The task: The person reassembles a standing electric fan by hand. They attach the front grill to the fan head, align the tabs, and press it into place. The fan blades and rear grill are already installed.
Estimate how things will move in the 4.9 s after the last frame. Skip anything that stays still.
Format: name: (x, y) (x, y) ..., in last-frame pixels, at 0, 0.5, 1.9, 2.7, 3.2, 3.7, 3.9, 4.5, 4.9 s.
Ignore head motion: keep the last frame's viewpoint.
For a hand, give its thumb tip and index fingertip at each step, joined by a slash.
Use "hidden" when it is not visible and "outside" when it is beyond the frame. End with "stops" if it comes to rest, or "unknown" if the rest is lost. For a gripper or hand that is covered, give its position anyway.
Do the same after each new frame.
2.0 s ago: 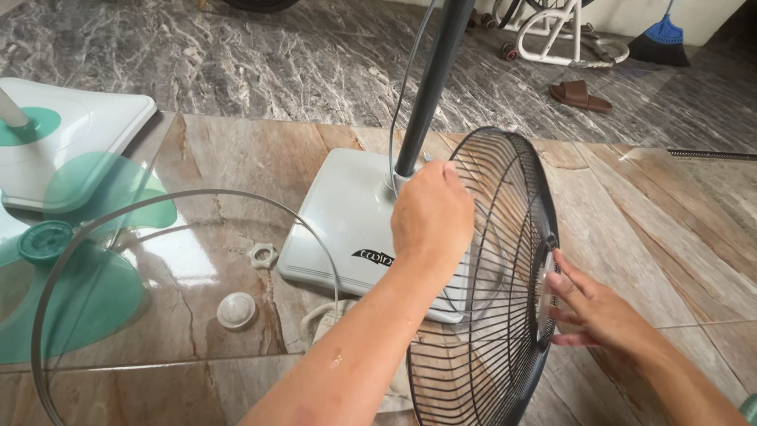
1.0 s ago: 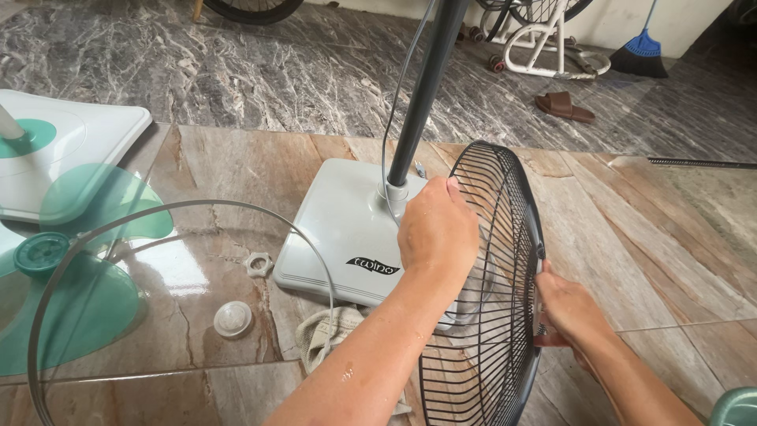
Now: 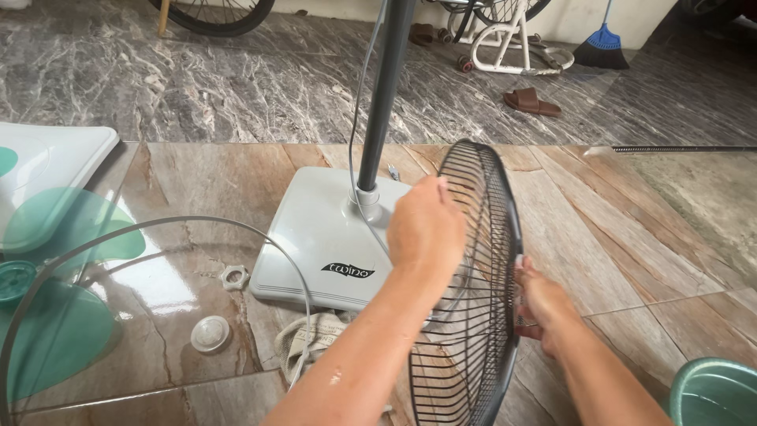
black wire fan grill: (473, 293) (473, 291) (447, 286) (412, 280) (419, 290) (436, 288) (460, 284) (525, 250) (532, 242)
left hand: (442, 182)/(446, 196) (441, 188)/(441, 208) (384, 189)/(386, 203) (333, 198)/(339, 205) (326, 213)/(335, 221) (352, 202)/(364, 207) (399, 178)/(412, 183) (557, 199)/(511, 160) (540, 263)/(535, 188)
right hand: (519, 265)/(513, 266) (518, 269)/(518, 266) (500, 293)/(499, 276) (483, 319)/(466, 276) (467, 300)/(473, 281) (495, 286)/(492, 275) (525, 261)/(516, 249) (515, 261)/(562, 206) (575, 239)/(663, 156)

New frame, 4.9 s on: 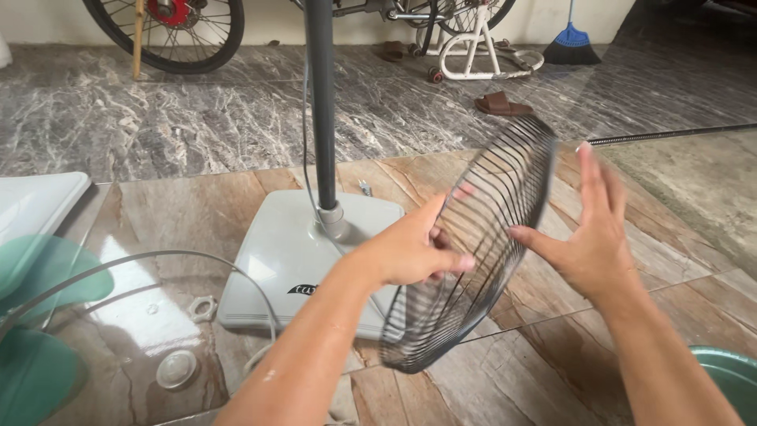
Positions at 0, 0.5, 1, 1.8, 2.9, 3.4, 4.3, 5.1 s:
black wire fan grill: (471, 246) (474, 278) (413, 292) (403, 291) (392, 312) (392, 311) (398, 319) (406, 323)
left hand: (471, 268)/(469, 192) (479, 239)/(464, 213) (445, 219)/(420, 153) (387, 294)/(385, 257) (396, 311)/(389, 281) (397, 329)/(391, 293) (378, 324)/(377, 301) (276, 309)/(289, 322)
right hand: (514, 239)/(589, 150) (538, 192)/(562, 217) (522, 192)/(517, 223) (499, 235)/(507, 241) (408, 307)/(409, 285) (412, 318)/(410, 289) (437, 319)/(432, 296) (519, 334)/(530, 335)

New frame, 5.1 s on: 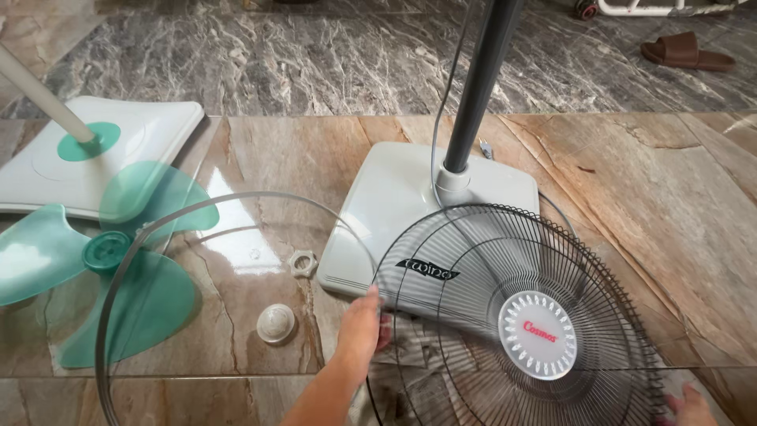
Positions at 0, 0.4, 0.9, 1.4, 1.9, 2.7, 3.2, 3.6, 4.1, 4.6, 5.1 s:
black wire fan grill: (515, 329) (522, 323) (629, 331) (648, 341) outside (533, 320) (497, 352) (491, 360) (504, 403) (504, 374) (494, 342)
thin gray plastic rim ring: (239, 325) (250, 322) (390, 343) (419, 369) (325, 365) (257, 232) (429, 276) (504, 340) (522, 392) (519, 371) (505, 344)
left hand: (373, 290)/(384, 305) (401, 255)/(395, 280) (536, 206)/(546, 207) (582, 252)/(600, 255) (469, 200)/(434, 186) outside (195, 126)/(229, 103) (353, 231)/(375, 217) (365, 308)/(362, 298) (372, 286)/(363, 289) (374, 251)/(364, 262)
right hand: (664, 371)/(678, 375) (656, 363)/(674, 370) (609, 355)/(647, 259) outside/(657, 299) outside (739, 364)/(740, 316) (693, 328)/(665, 320) (683, 317)/(693, 306) (707, 380)/(717, 372) (667, 346)/(699, 343) (673, 328)/(677, 336)

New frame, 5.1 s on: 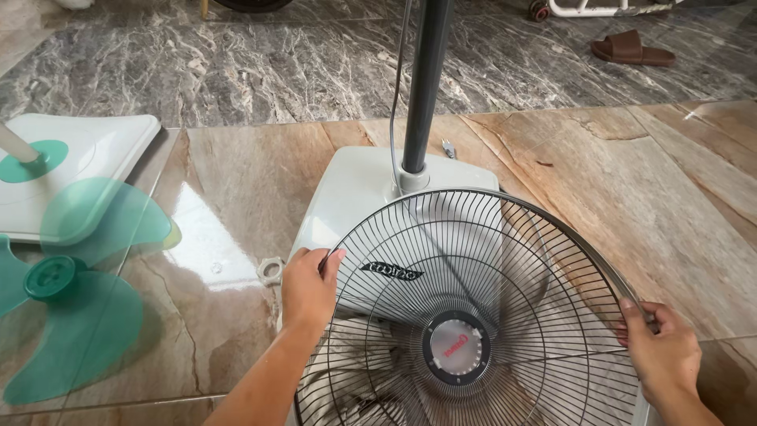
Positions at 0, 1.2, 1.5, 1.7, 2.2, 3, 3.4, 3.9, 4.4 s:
black wire fan grill: (464, 331) (465, 345) (465, 347) (465, 349) (468, 359) (523, 316) (522, 311) (545, 299) (536, 298)
thin gray plastic rim ring: (471, 331) (470, 341) (472, 341) (471, 345) (476, 356) (530, 316) (530, 314) (554, 305) (541, 303)
left hand: (341, 251)/(332, 263) (347, 254)/(343, 269) (348, 252)/(342, 266) (350, 251)/(342, 270) (354, 264)/(345, 279) (375, 323)/(367, 317) (382, 300)/(366, 307) (404, 300)/(392, 306) (401, 280)/(389, 284)
right hand: (626, 303)/(631, 311) (632, 318)/(632, 324) (637, 316)/(634, 325) (631, 317)/(627, 329) (614, 335)/(627, 349) (681, 345)/(686, 368) (680, 348)/(687, 373) (701, 352)/(689, 371) (669, 369)/(666, 377)

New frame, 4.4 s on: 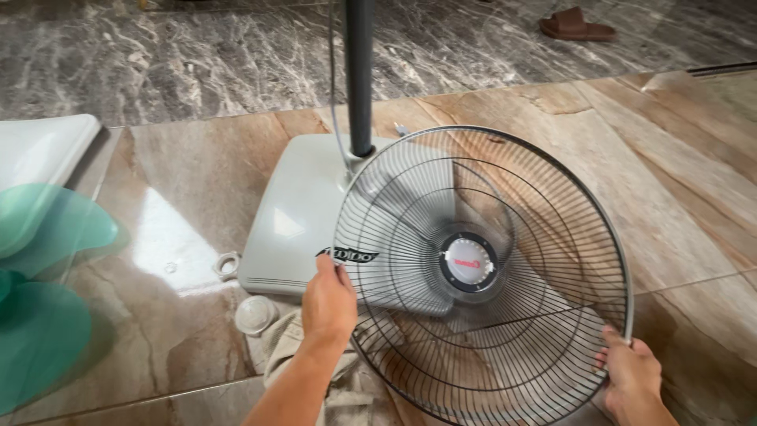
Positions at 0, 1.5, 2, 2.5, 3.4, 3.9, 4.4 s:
left hand: (342, 265)/(331, 270) (356, 273)/(359, 298) (372, 283)/(363, 302) (362, 268)/(364, 294) (378, 274)/(365, 291) stops
right hand: (607, 329)/(605, 336) (598, 358)/(591, 371) (597, 357)/(589, 372) (570, 369)/(566, 378) (595, 389)/(601, 400) (588, 377)/(602, 372) (607, 363)/(609, 362)

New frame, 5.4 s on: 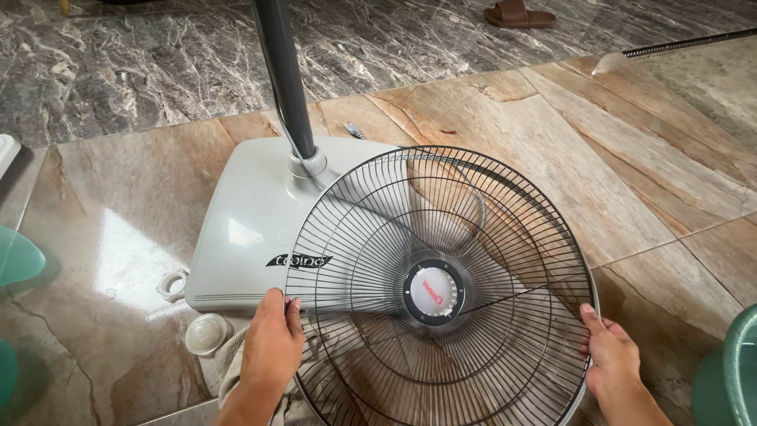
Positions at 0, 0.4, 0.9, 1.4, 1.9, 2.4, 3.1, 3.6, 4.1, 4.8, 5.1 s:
black wire fan grill: (435, 292) (438, 290) (440, 288) (440, 282) (443, 282) (443, 282) (460, 287) (484, 303) (487, 309) stops
thin gray plastic rim ring: (441, 292) (444, 290) (447, 288) (448, 279) (450, 281) (451, 278) (465, 274) (496, 298) (497, 307) stops
left hand: (295, 300)/(281, 307) (294, 301)/(280, 297) (302, 268)/(298, 286) (295, 250)/(305, 259) (304, 246)/(304, 254) (312, 236)/(304, 246) (327, 235)/(320, 246) (361, 264)/(354, 270) (353, 262)/(346, 273) (352, 269)/(345, 278) (352, 276)/(343, 278)
right hand: (585, 306)/(586, 318) (586, 307)/(597, 327) (589, 313)/(588, 319) (592, 300)/(595, 304) (590, 301)/(594, 306) (588, 293)/(594, 297) (599, 288)/(608, 281) (649, 320)/(654, 316) (646, 323)/(649, 314) (651, 324)/(654, 321) (654, 331)/(652, 330)

